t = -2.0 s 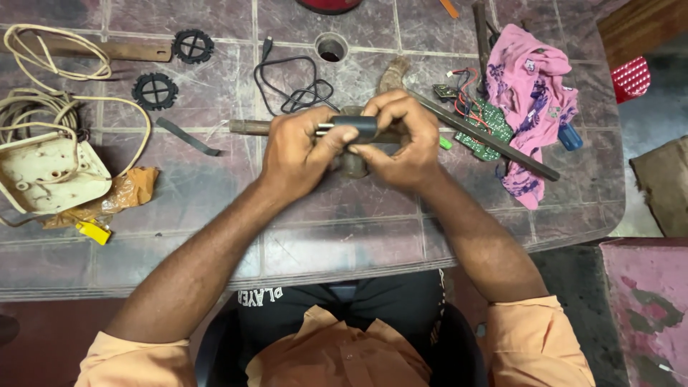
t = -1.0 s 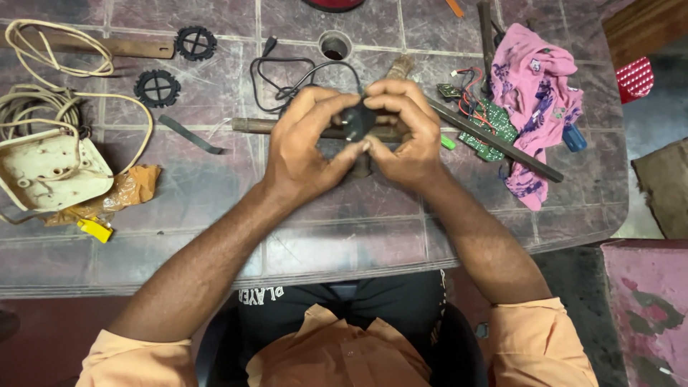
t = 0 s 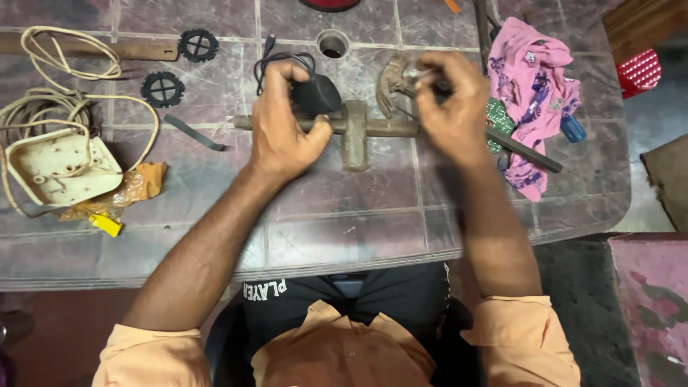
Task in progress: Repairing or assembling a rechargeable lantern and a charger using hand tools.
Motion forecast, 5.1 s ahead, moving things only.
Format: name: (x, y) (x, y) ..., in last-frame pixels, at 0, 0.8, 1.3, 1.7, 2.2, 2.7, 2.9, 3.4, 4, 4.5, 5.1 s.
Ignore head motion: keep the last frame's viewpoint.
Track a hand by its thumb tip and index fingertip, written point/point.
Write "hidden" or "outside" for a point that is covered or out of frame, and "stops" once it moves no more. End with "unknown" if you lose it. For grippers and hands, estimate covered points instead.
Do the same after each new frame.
black charger with cable: (316, 96) (343, 105) (336, 101) (341, 102) (343, 104) (343, 105) (349, 106) (348, 111) stops
rusty claw hammer: (489, 132) (471, 112) (465, 114) (467, 114) (467, 114) (466, 115) (466, 116) (458, 77) (452, 120) (456, 121) (468, 110)
left hand: (319, 114)/(298, 75) (345, 124)/(327, 87) (342, 121)/(322, 83) (346, 118)/(328, 84) (346, 117)/(338, 89) (346, 118)/(338, 87) (350, 125)/(342, 89) (345, 131)/(342, 93) (341, 134)/(338, 97) (356, 135)/(338, 96) (357, 138)/(340, 101)
right hand: (425, 82)/(419, 59) (438, 90)/(438, 82) (438, 99)/(446, 89) (424, 100)/(429, 83) (426, 98)/(428, 83) (432, 104)/(431, 87) (433, 104)/(428, 84) (446, 74)/(446, 55) (420, 116)/(415, 101) (422, 113)/(415, 97) (429, 103)/(419, 88)

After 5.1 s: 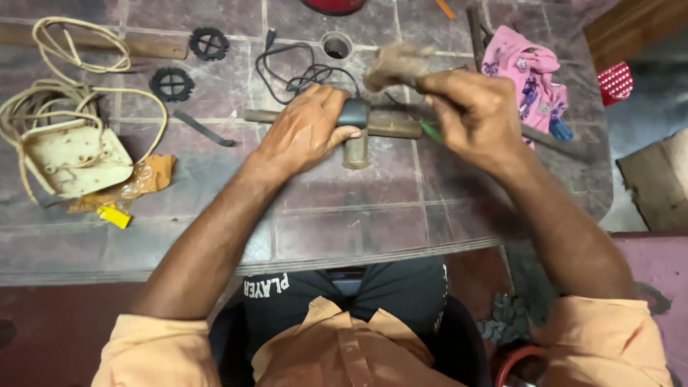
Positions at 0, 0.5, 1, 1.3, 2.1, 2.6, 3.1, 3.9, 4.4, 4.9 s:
black charger with cable: (353, 113) (352, 108) (354, 110) (360, 117) (356, 121) (361, 114) (368, 119) (371, 115) (368, 127) (352, 115)
rusty claw hammer: (473, 108) (466, 120) (469, 122) (469, 122) (469, 122) (469, 122) (469, 122) (469, 122) (469, 122) (462, 119)
left hand: (360, 136)/(343, 101) (364, 132)/(349, 91) (368, 133)/(353, 88) (365, 137)/(363, 93) (367, 142)/(348, 109) (361, 124)/(351, 101) (369, 128)/(360, 106) (365, 131)/(365, 97) (374, 146)/(369, 106) (353, 134)/(356, 95)
right hand: (431, 103)/(422, 88) (433, 99)/(433, 83) (407, 103)/(403, 81) (376, 125)/(373, 104) (377, 128)/(376, 95) (374, 124)/(375, 99) (381, 129)/(385, 106) (383, 124)/(376, 98) (394, 115)/(386, 107) (420, 100)/(428, 81)

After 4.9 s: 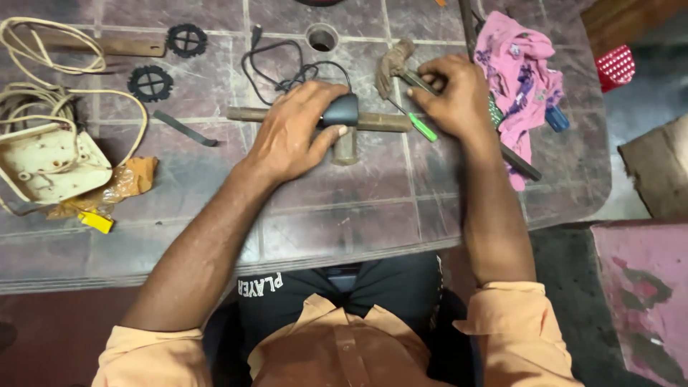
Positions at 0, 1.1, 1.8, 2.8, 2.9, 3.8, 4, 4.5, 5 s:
black charger with cable: (340, 110) (336, 120) (338, 114) (346, 111) (347, 112) (342, 101) (347, 109) (352, 111) (354, 114)
rusty claw hammer: (457, 111) (439, 130) (467, 108) stops
right hand: (414, 91)/(422, 71) (405, 120)/(399, 106) (437, 88)/(434, 69) (366, 118)/(357, 89) (368, 120)/(358, 93) (374, 121)/(374, 78) (356, 127)/(358, 91) (366, 125)/(367, 82) (374, 124)/(371, 92)

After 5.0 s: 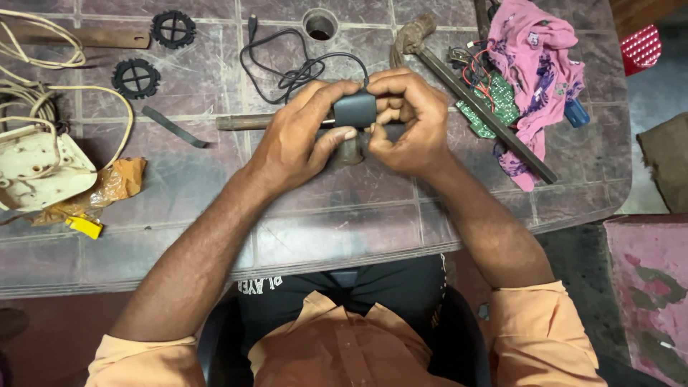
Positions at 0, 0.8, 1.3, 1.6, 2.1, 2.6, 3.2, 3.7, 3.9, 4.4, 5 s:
black charger with cable: (355, 110) (350, 107) (342, 108) (343, 103) (342, 107) (347, 118) (352, 129) (349, 142) (348, 143) (384, 120) (335, 96)
left hand: (351, 133)/(352, 84) (351, 131)/(346, 82) (337, 115)/(337, 95) (345, 125)/(335, 80) (343, 124)/(333, 88) (332, 108)/(334, 77) (340, 113)/(337, 119) (346, 122)/(342, 135) (345, 117)/(340, 132) (364, 134)/(356, 120) (318, 98)/(310, 97)
right hand: (376, 119)/(373, 86) (379, 114)/(368, 83) (348, 121)/(352, 84) (356, 119)/(363, 79) (354, 116)/(357, 90) (360, 121)/(364, 83) (332, 154)/(347, 116) (333, 169)/(355, 126) (332, 168)/(354, 126) (374, 123)/(384, 117) (402, 82)/(407, 77)

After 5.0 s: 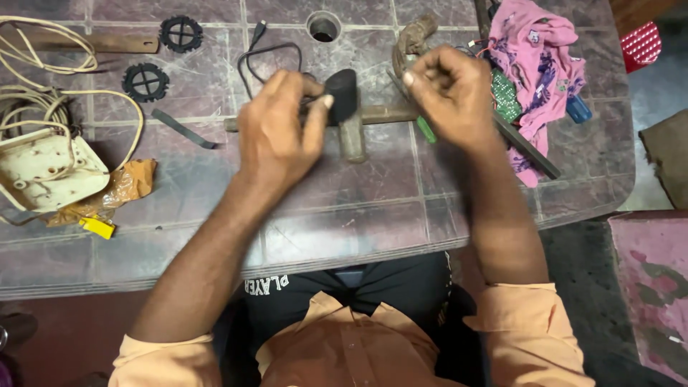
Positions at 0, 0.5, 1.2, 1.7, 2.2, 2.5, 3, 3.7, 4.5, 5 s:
black charger with cable: (341, 96) (344, 104) (346, 89) (367, 107) (371, 98) (374, 95) (373, 96) (365, 100) (372, 118) (372, 107)
green-handled screwdriver: (424, 126) (425, 111) (437, 71) (428, 103) (429, 95) (433, 93) (431, 94) (426, 96) (413, 112) (409, 110)
left hand: (324, 98)/(316, 97) (323, 102)/(311, 100) (324, 94)/(320, 90) (348, 122)/(348, 117) (360, 132)/(356, 131) (361, 133)/(353, 127) (362, 135)/(353, 128) (364, 137)/(354, 125) (360, 150)/(358, 147) (360, 141)/(352, 131)
right hand: (407, 81)/(412, 76) (436, 120)/(425, 98) (433, 80)/(430, 64) (390, 109)/(390, 78) (392, 106)/(399, 95) (394, 108)/(403, 93) (395, 109)/(401, 90) (389, 115)/(394, 90) (385, 119)/(365, 117) (379, 104)/(368, 109)

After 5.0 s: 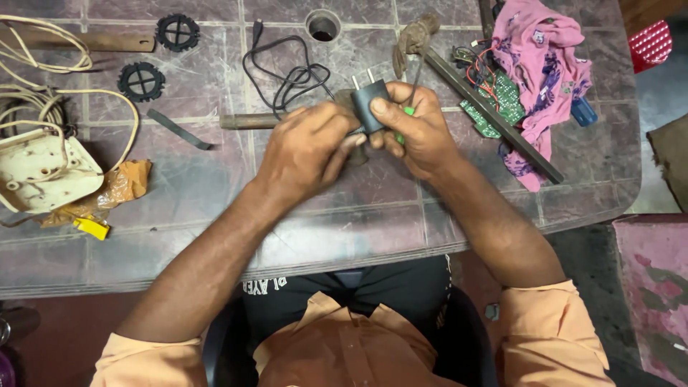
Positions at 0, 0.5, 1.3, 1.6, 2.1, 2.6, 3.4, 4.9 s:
black charger with cable: (372, 106) (368, 124) (378, 110) (375, 129) (373, 98) (367, 111) (366, 100) (355, 115)
green-handled screwdriver: (407, 112) (402, 122) (404, 118) (406, 122) (404, 106) (400, 112) (412, 108) (401, 129)
left hand: (359, 141)/(351, 131) (359, 158)/(354, 151) (357, 133)/(349, 127) (364, 156)/(360, 156) (350, 122)/(342, 114) (358, 127)/(351, 111) (349, 121)/(339, 117) (356, 127)/(352, 97)
right hand: (379, 103)/(368, 108) (364, 137)/(365, 125) (377, 104)/(374, 97) (386, 127)/(362, 107) (371, 114)/(374, 73) (363, 127)/(363, 97) (369, 114)/(377, 82) (375, 120)/(369, 98)

